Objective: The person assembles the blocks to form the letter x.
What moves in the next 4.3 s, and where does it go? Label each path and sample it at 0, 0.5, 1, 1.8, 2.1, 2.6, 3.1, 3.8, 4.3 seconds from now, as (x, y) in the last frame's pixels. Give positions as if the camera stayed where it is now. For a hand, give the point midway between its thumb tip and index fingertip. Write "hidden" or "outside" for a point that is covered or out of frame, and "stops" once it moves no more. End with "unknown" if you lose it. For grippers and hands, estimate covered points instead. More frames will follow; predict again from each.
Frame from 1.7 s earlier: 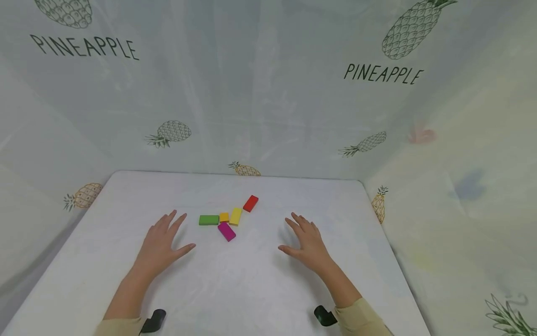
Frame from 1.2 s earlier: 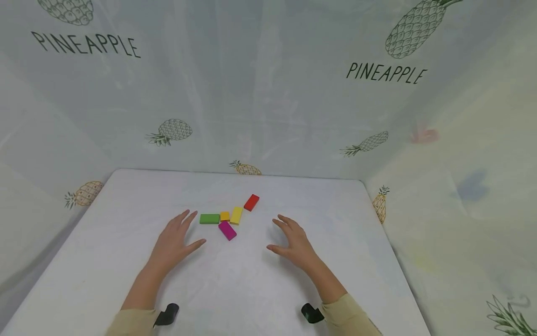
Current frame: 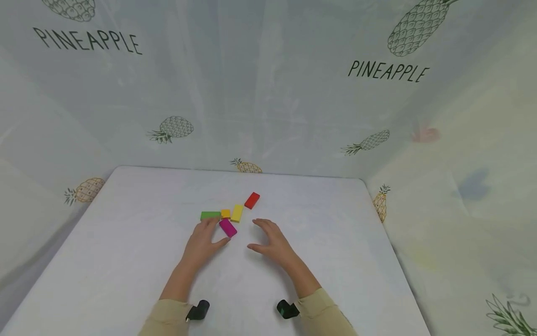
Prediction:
magenta rectangular block: (228, 228) (228, 228) (230, 229) (228, 228) (226, 229) (224, 231) (224, 231) (221, 231) (217, 237)
left hand: (224, 232) (230, 232) (234, 233) (234, 235) (232, 238) (231, 239) (227, 234) (218, 238) (214, 243)
right hand: (250, 236) (246, 239) (243, 239) (243, 238) (242, 239) (241, 240) (240, 240) (233, 235) (231, 236)

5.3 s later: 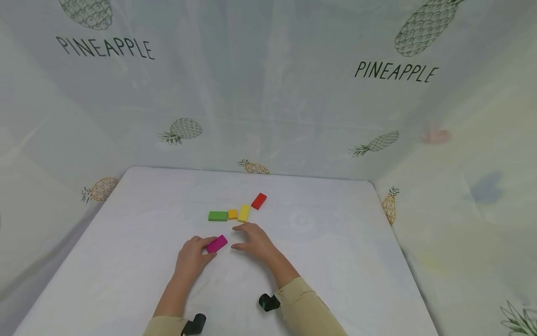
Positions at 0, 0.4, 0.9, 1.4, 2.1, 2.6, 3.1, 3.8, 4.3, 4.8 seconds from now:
right hand: (232, 241) (234, 239) (238, 233) (239, 225) (233, 220) (232, 217) stops

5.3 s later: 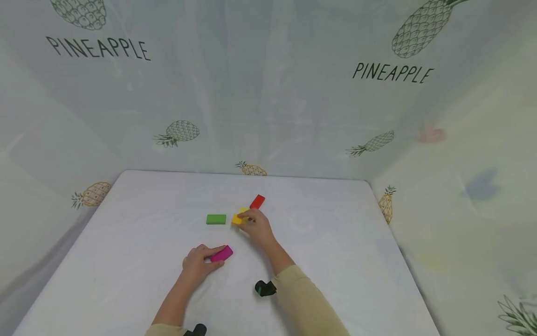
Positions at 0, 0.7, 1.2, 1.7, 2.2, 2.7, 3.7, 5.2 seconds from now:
small yellow-orange square block: (237, 219) (238, 228) (239, 234) (237, 238) (236, 243) stops
right hand: (237, 223) (238, 232) (238, 239) (236, 243) (234, 247) (234, 249) (233, 250) (236, 246)

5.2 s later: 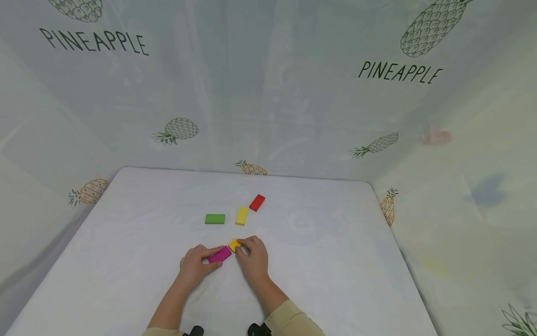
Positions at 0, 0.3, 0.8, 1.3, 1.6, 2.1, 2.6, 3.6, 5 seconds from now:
right hand: (235, 248) (235, 248) (235, 248) (234, 248) (234, 248) (234, 248) (233, 248) (233, 248) (252, 211)

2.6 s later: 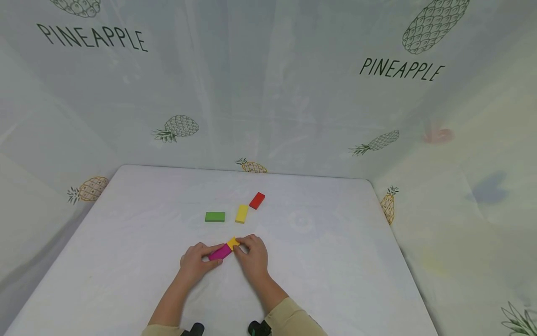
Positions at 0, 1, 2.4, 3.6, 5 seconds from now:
right hand: (233, 246) (233, 246) (252, 209) (254, 206) (257, 205)

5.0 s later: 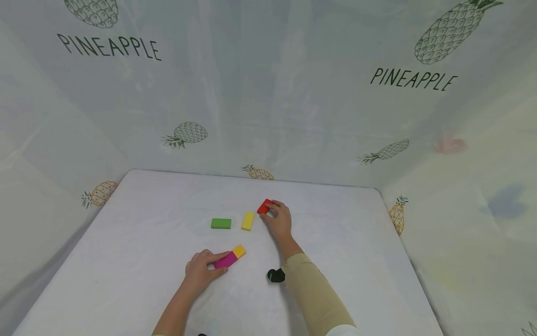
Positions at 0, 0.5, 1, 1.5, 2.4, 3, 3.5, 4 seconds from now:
red rectangular block: (264, 207) (263, 207) (263, 208) (261, 215) (257, 227) (256, 232) (254, 236) (253, 238)
right hand: (264, 212) (263, 211) (262, 213) (261, 219) (257, 231) (254, 238) (252, 242) (250, 244)

